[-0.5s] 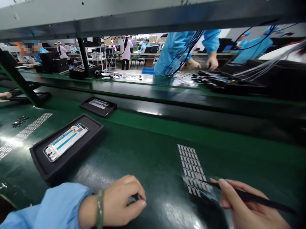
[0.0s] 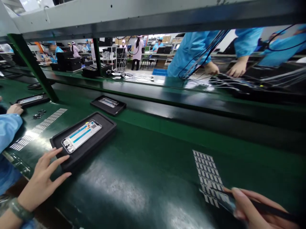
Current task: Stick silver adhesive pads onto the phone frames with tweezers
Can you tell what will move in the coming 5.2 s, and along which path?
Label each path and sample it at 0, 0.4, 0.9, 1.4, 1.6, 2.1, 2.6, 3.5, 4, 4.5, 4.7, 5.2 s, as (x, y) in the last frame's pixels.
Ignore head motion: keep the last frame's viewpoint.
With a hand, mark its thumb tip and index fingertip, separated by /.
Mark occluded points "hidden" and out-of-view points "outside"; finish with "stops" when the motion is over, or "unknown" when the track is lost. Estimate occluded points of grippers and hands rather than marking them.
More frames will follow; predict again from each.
black tweezers: (278, 215) (272, 213) (265, 210) (275, 213) (246, 196) (178, 163) (181, 163) (172, 163) (170, 163) (170, 163) (170, 165) (170, 153)
black tray with phone frame: (83, 138) (87, 142) (122, 154) (156, 195) (158, 199) stops
left hand: (65, 170)/(67, 157) (76, 173)/(85, 167) (130, 199)/(140, 188) outside (167, 218)/(167, 201) (147, 177)/(148, 165) (151, 160)/(150, 159) (146, 174)/(147, 166) unknown

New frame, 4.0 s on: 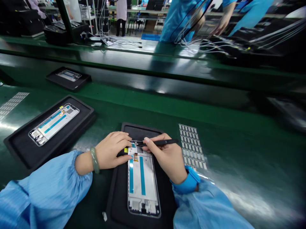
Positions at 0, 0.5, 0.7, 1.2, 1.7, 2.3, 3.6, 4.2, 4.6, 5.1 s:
black tweezers: (157, 143) (157, 143) (156, 145) (157, 132) (155, 136) (154, 136) (152, 137) stops
right hand: (145, 138)/(150, 142) (145, 139)/(149, 142) (143, 141)/(147, 144) (145, 129)/(150, 129) (143, 133)/(147, 134) (142, 134)/(146, 134) (140, 135)/(143, 135) (142, 135)/(143, 135) (140, 135)/(139, 133) (142, 136)/(141, 136)

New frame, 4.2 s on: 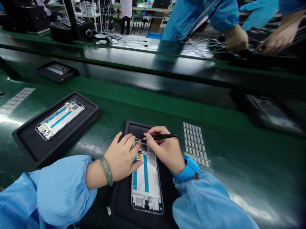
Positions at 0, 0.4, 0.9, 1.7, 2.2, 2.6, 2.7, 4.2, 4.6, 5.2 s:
black tweezers: (158, 137) (155, 136) (156, 138) (159, 136) (151, 140) hidden hidden hidden hidden hidden
black tray with phone frame: (146, 176) (146, 176) (146, 176) (146, 176) (146, 176) (146, 175) (146, 175) (153, 84) stops
black tray with film-wrapped phone frame: (269, 112) (269, 112) (269, 112) (269, 112) (269, 112) (269, 112) (269, 112) hidden (242, 106) (216, 107)
left hand: (143, 162)/(142, 142) (143, 161)/(142, 142) (143, 162)/(142, 143) (143, 161)/(142, 142) (143, 160)/(140, 142) (143, 161)/(139, 143) (144, 160)/(140, 139) (154, 169)/(153, 146) (194, 199)/(194, 170) (192, 221)/(197, 189)
right hand: (147, 134)/(148, 134) (145, 134)/(144, 132) (147, 135)/(146, 134) (148, 133)/(149, 132) (144, 136)/(141, 135) (180, 166)/(166, 161) (176, 165)/(165, 160) unknown

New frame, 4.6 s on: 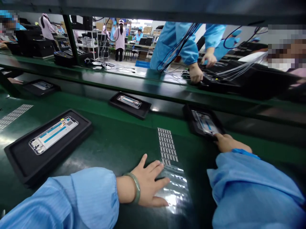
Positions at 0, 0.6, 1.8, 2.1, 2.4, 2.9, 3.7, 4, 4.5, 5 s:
black tweezers: hidden hidden (214, 193) (208, 193) (214, 188) (161, 156) (154, 168) (150, 160) (145, 147) (143, 146)
black tray with film-wrapped phone frame: (205, 123) (186, 124) (129, 186) stops
small silver adhesive pad: hidden hidden hidden hidden hidden (137, 163) (130, 169) (128, 170) (128, 154) (127, 154)
left hand: (172, 207)/(172, 180) (171, 228)/(174, 196) (156, 202)/(161, 178) outside/(187, 213) outside/(185, 209) (144, 166)/(139, 169) (135, 177)/(128, 180) (130, 175)/(125, 178) (120, 178)/(122, 157) (123, 177)/(123, 154)
right hand: (212, 136)/(213, 139) (189, 137)/(189, 135) (212, 181)/(209, 185) (191, 184)/(195, 186) (200, 178)/(200, 179) (148, 152)/(150, 151) (139, 164)/(139, 163) (139, 157)/(140, 156) (137, 144)/(138, 143) unknown

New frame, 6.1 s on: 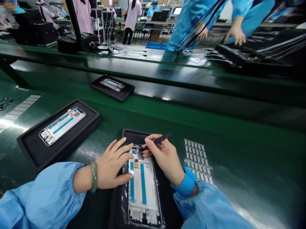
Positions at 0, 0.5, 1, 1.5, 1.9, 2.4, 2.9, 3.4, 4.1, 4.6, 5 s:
black tweezers: (156, 142) (154, 142) (152, 143) (151, 143) (161, 141) (155, 144) (153, 144) (152, 144) (152, 144) (150, 145) (153, 143)
left hand: (131, 175)/(134, 159) (132, 176)/(134, 158) (132, 172)/(135, 156) (134, 170)/(139, 154) (133, 167)/(139, 153) stops
right hand: (145, 138)/(147, 138) (145, 138)/(146, 139) (144, 138)/(145, 139) (143, 140)/(144, 139) (148, 139)/(150, 138) (143, 142)/(145, 141) stops

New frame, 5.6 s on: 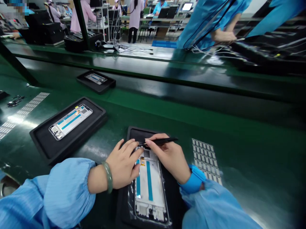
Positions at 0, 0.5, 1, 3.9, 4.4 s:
left hand: (139, 165)/(145, 150) (140, 165)/(145, 149) (142, 166)/(145, 148) (141, 159)/(143, 149) (141, 158)/(143, 150)

